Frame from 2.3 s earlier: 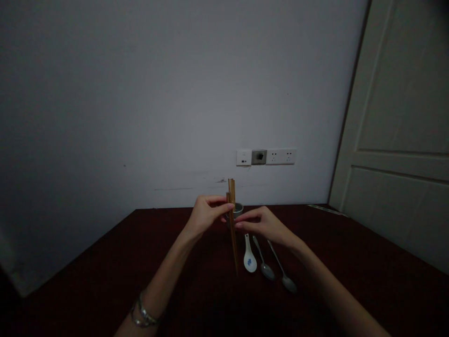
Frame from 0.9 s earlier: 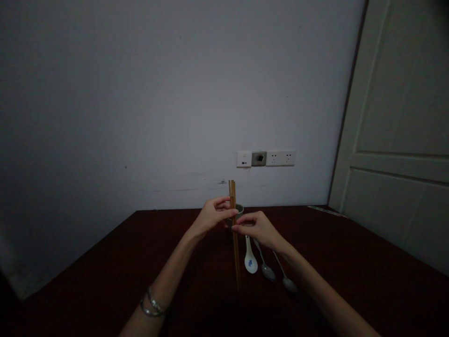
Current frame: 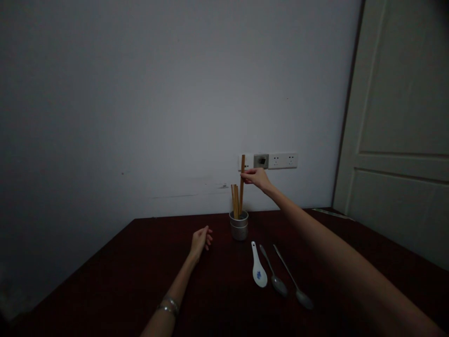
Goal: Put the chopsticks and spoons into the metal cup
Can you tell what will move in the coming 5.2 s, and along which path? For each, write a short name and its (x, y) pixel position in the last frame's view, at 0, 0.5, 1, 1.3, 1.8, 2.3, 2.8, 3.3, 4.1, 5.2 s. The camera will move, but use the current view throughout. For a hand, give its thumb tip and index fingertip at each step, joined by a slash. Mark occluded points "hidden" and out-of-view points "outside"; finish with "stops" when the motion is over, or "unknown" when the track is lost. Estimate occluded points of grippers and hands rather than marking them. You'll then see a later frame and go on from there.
wooden chopsticks: (242, 183) (241, 196) (240, 201) stops
left hand: (209, 226)/(211, 232) (210, 226)/(213, 235) (210, 226)/(213, 236) (210, 227)/(213, 236) (210, 227)/(213, 236) (210, 228)/(213, 236) (211, 228)/(213, 236) (212, 229)/(214, 236) (222, 234)/(220, 244) (256, 250)/(253, 241)
right hand: (240, 175)/(242, 176) (239, 192)/(241, 194) (239, 199)/(240, 202) (239, 201)/(240, 203) (238, 201)/(240, 204) (239, 203)/(240, 205) (254, 201)/(254, 204) (289, 234)/(287, 231) (290, 242)/(287, 238) (289, 242)/(287, 239)

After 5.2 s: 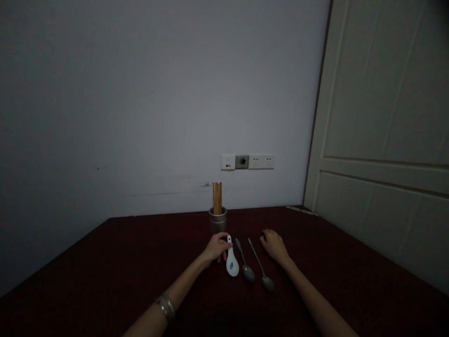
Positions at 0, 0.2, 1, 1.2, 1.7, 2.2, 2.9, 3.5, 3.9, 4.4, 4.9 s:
white ceramic spoon with blue pattern: (232, 259) (231, 262) (225, 238) (221, 231) (216, 222) (228, 211) (221, 196) (216, 205) (214, 211) stops
left hand: (232, 244)/(230, 237) (231, 244)/(230, 238) (227, 217)/(226, 209) (221, 211)/(220, 203) (212, 207)/(210, 202) (219, 223)/(216, 225) (217, 240)/(216, 243) (214, 238)/(212, 246) (214, 239)/(212, 246) stops
right hand: (263, 236)/(261, 234) (263, 236)/(261, 233) (254, 229)/(252, 227) (235, 238)/(232, 241) (222, 234)/(222, 240) (234, 200)/(231, 203) (222, 184)/(222, 185) (214, 195)/(216, 196) (213, 204)/(215, 205) (213, 207)/(215, 209) (214, 208)/(216, 209)

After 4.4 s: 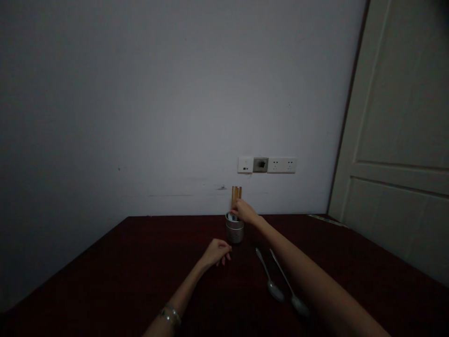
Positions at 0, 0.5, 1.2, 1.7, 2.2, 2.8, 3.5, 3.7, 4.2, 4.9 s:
left hand: (232, 247)/(232, 253) (230, 248)/(231, 252) (230, 242)/(225, 225) (228, 242)/(226, 227) (227, 243)/(226, 229) (218, 237)/(221, 233) (234, 238)/(232, 249) (255, 256)/(257, 258) (264, 272)/(273, 270) (265, 271)/(269, 273)
right hand: (231, 212)/(233, 213) (232, 213)/(233, 214) (233, 213)/(232, 214) (233, 214)/(232, 214) (234, 215)/(233, 214) (279, 232)/(277, 230) (291, 251)/(290, 245) stops

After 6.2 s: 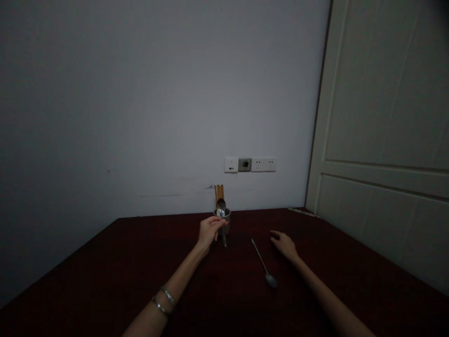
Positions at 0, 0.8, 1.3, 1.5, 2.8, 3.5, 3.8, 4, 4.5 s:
metal spoon: (222, 220) (224, 222) (228, 195) (228, 187) (225, 206) stops
left hand: (226, 220)/(223, 222) (228, 225)/(225, 226) (211, 224)/(214, 230) (210, 227)/(213, 235) (214, 230)/(216, 239) stops
right hand: (272, 236)/(269, 231) (226, 203)/(225, 204) (232, 179)/(233, 179) (231, 171)/(232, 172) (226, 198)/(227, 199) (229, 198)/(230, 198) (249, 214)/(249, 214) (266, 231)/(265, 227) (274, 244)/(271, 239)

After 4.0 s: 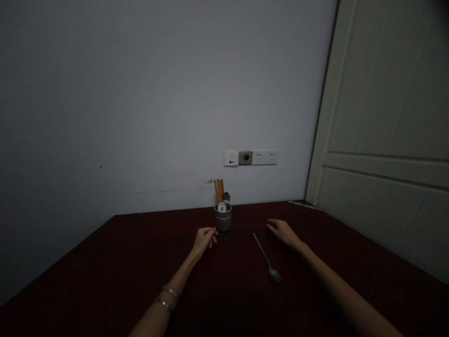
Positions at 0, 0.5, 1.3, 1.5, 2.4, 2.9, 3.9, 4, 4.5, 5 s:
long metal spoon: (267, 260) (267, 260) (267, 259) (267, 259) (259, 234) (230, 210) (220, 222) (221, 222) (219, 222) (217, 183)
left hand: (216, 227)/(217, 235) (217, 229)/(218, 237) (262, 256)/(272, 259) (263, 258)/(272, 261) (258, 236)/(265, 234) (232, 208)/(233, 206) (222, 219)/(223, 219) (223, 220)/(224, 220) (222, 219)/(222, 218) (193, 213)/(194, 217)
right hand: (268, 226)/(266, 221) (275, 238)/(272, 232) (276, 237)/(272, 231) (276, 237)/(272, 232) (276, 238)/(272, 232) (276, 238)/(272, 233) (245, 203)/(241, 201) (233, 195)/(230, 194) (218, 195)/(218, 197) (217, 162)/(218, 163)

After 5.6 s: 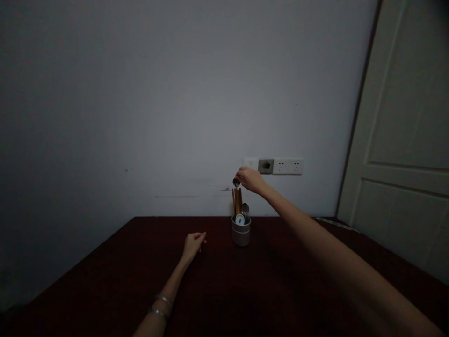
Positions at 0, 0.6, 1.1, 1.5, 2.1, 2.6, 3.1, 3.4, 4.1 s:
long metal spoon: (237, 199) (234, 206) stops
left hand: (206, 231)/(206, 239) (206, 232)/(206, 240) (207, 232)/(207, 240) (207, 233)/(207, 240) (207, 233)/(207, 241) (211, 233)/(210, 231) (235, 248)/(231, 231) (239, 246)/(233, 230) (228, 238)/(222, 228)
right hand: (236, 177)/(238, 178) (233, 190)/(234, 191) (233, 200)/(235, 201) (234, 200)/(235, 202) (237, 201)/(234, 202) (257, 205)/(255, 202) (253, 232)/(250, 225) (253, 234)/(249, 229) (261, 242)/(256, 230)

